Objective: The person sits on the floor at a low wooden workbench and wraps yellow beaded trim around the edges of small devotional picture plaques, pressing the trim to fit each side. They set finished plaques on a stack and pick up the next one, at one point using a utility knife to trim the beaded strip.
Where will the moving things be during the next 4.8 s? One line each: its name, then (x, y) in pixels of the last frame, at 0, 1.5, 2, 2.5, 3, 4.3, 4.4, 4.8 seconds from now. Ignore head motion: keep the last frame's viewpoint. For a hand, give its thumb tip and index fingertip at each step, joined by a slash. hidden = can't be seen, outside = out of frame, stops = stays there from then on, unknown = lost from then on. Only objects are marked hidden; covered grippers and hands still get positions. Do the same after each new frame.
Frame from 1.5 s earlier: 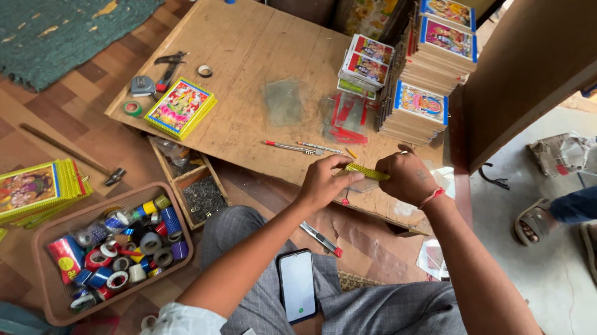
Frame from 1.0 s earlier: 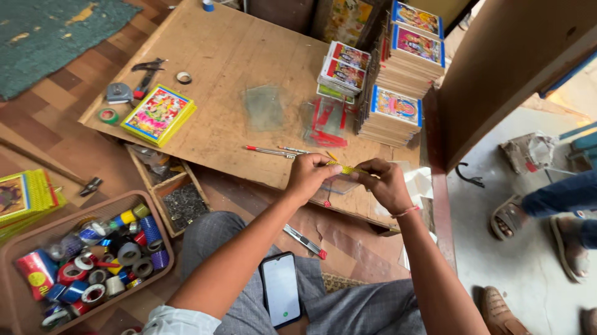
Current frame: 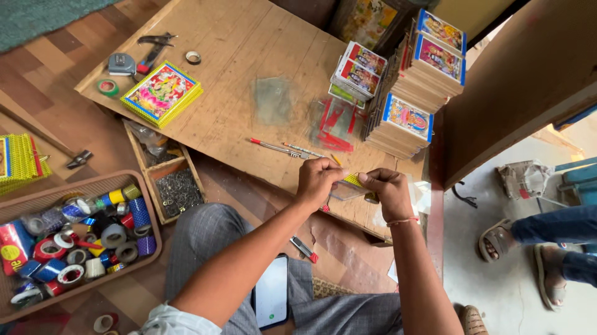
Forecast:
small blue-bordered deity picture plaque: (349, 187) (350, 198) (348, 201) (355, 200) (354, 200) (345, 181) (346, 179) (348, 177)
left hand: (346, 169)/(342, 175) (341, 174)/(338, 180) (343, 182)/(340, 186) (345, 180)/(343, 184) (345, 182)/(343, 185) (345, 174)/(344, 164) stops
right hand: (360, 174)/(362, 180) (366, 208)/(365, 198) (366, 200)/(364, 192) (352, 208)/(354, 200) (389, 206)/(392, 200) (364, 179)/(361, 172) (365, 180)/(362, 173) (357, 191)/(360, 185)

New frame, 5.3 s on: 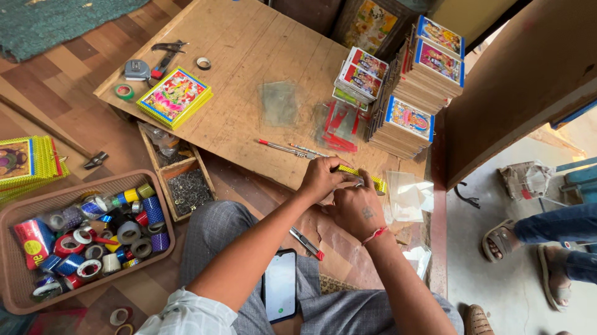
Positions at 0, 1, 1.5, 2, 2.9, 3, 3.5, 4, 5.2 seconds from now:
small blue-bordered deity picture plaque: (353, 179) (354, 181) (353, 182) (351, 182) (328, 200) (328, 201) (325, 200) (324, 200) (331, 203)
roll of yellow patterned trim tape: (381, 188) hidden hidden hidden (331, 236) (331, 237) (330, 238) (289, 213) hidden
left hand: (353, 177)/(350, 170) (355, 178)/(353, 170) (355, 179)/(352, 170) (350, 177)/(351, 170) (304, 195)/(299, 200) (314, 202)/(302, 196) (319, 260)/(324, 242) (295, 217)/(286, 214) (299, 210)/(296, 206)
right hand: (325, 208)/(341, 208) (364, 178)/(367, 170) (362, 180)/(364, 174) (370, 183)/(368, 174) (347, 223)/(344, 221) (345, 220)/(342, 220) (344, 220)/(343, 220) (343, 222)/(344, 224) (350, 232)/(353, 229)

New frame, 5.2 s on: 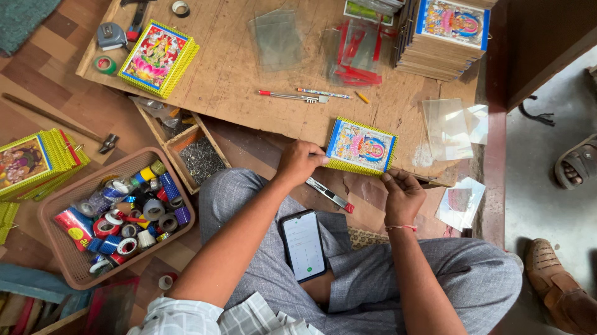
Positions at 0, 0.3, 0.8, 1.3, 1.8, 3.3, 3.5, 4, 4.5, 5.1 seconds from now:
small blue-bordered deity picture plaque: (361, 147) (361, 147) (360, 147) (363, 149) (376, 144) (362, 139) (361, 139) (360, 140) (356, 141) (345, 137)
roll of yellow patterned trim tape: hidden hidden hidden hidden (337, 174) (399, 155) (399, 155) (407, 151) hidden hidden
left hand: (326, 160)/(322, 156) (327, 156)/(323, 156) (327, 156)/(322, 157) (329, 161)/(326, 161) (345, 165)/(339, 166) (345, 116)/(343, 120) (343, 116)/(341, 120) (346, 115)/(342, 120) (348, 132)/(353, 117) (336, 127)/(334, 116)
right hand: (386, 175)/(389, 172) (386, 175)/(391, 172) (387, 174)/(394, 170) (359, 162)/(375, 168) (357, 158)/(364, 162) (394, 138)/(393, 138) (394, 138)/(394, 138) (364, 144)/(366, 134) (371, 136)/(365, 125) (366, 137)/(363, 127)

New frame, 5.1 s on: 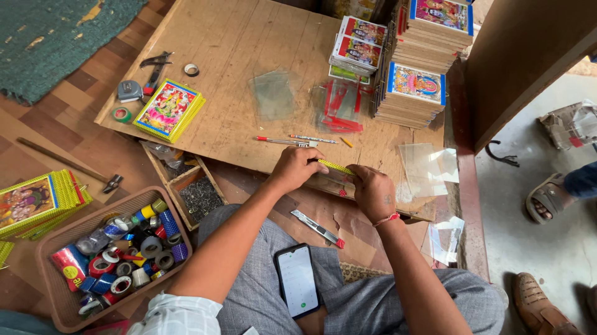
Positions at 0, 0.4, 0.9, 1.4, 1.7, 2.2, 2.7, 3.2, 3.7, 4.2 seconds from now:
small blue-bordered deity picture plaque: (334, 177) (350, 180) (348, 179) (347, 175) (347, 176) (358, 183) (351, 180) stops
roll of yellow patterned trim tape: hidden hidden hidden hidden hidden (370, 220) (355, 219) (347, 218) hidden hidden
left hand: (325, 167)/(323, 158) (340, 171)/(350, 162) (375, 182)/(375, 179) (366, 180)/(370, 177) (325, 164)/(324, 157) (334, 188)/(328, 190) (333, 196)/(329, 199) (335, 229)/(339, 225) (321, 204)/(310, 202) (323, 204)/(320, 198)
right hand: (353, 177)/(350, 168) (351, 179)/(353, 164) (389, 179)/(380, 177) (384, 179)/(391, 170) (382, 174)/(387, 164) (375, 198)/(373, 198) (364, 199)/(362, 201) (360, 199)/(356, 200) (360, 199)/(356, 202) (357, 219)/(362, 209)

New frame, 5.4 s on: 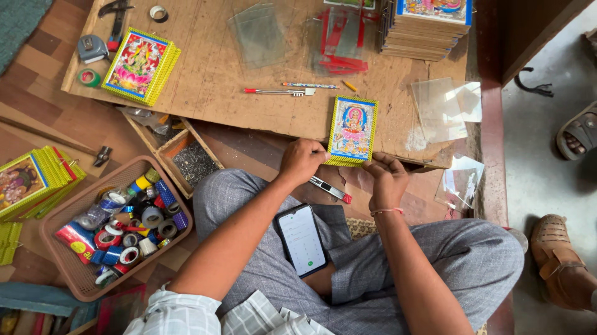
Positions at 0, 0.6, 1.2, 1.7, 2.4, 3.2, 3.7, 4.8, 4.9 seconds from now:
small blue-bordered deity picture plaque: (353, 131) (357, 128) (363, 129) (369, 120) (344, 131) (346, 133) (338, 130) (349, 118) (365, 113)
roll of yellow patterned trim tape: hidden hidden hidden (391, 163) (386, 151) (381, 137) hidden hidden hidden
left hand: (328, 155)/(323, 156) (336, 157)/(336, 160) (349, 167)/(345, 161) (333, 126)/(325, 117) (340, 116)/(339, 113) (338, 115)/(340, 118) (340, 107)/(339, 115) (331, 115)/(326, 105) (322, 114)/(318, 110)
right hand: (370, 164)/(375, 157) (345, 155)/(380, 149) (362, 153)/(363, 154) (390, 143)/(392, 142) (365, 136)/(369, 125) (372, 118)/(373, 121) (357, 129)/(349, 117) (384, 119)/(379, 110) (402, 122)/(401, 117)

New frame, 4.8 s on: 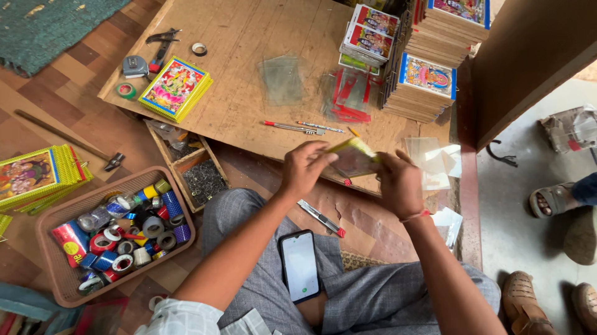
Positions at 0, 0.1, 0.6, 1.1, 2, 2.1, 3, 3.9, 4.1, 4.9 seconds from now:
small blue-bordered deity picture plaque: (353, 158) (365, 156) (347, 167) (350, 170) (352, 163) stops
roll of yellow patterned trim tape: hidden hidden (341, 206) (342, 217) (338, 199) (337, 197) hidden (328, 190) stops
metal utility knife with red end: (321, 218) (321, 218) (321, 218) (321, 218) (321, 218) (321, 218) (321, 218) (356, 228) (351, 220) (349, 219)
left hand: (334, 155)/(329, 146) (324, 153)/(320, 149) (337, 196)/(327, 186) (344, 205)/(337, 172) (339, 202)/(340, 189) (339, 202)/(339, 188) (324, 194)/(324, 186) (332, 195)/(334, 187) stops
right hand: (378, 165)/(375, 157) (394, 170)/(392, 166) (359, 191)/(354, 188) (356, 194)/(352, 194) (364, 188)/(358, 197) (369, 187)/(362, 199) (359, 211)/(356, 208) (358, 247)/(367, 227) (351, 237)/(357, 221) (350, 238)/(352, 221)

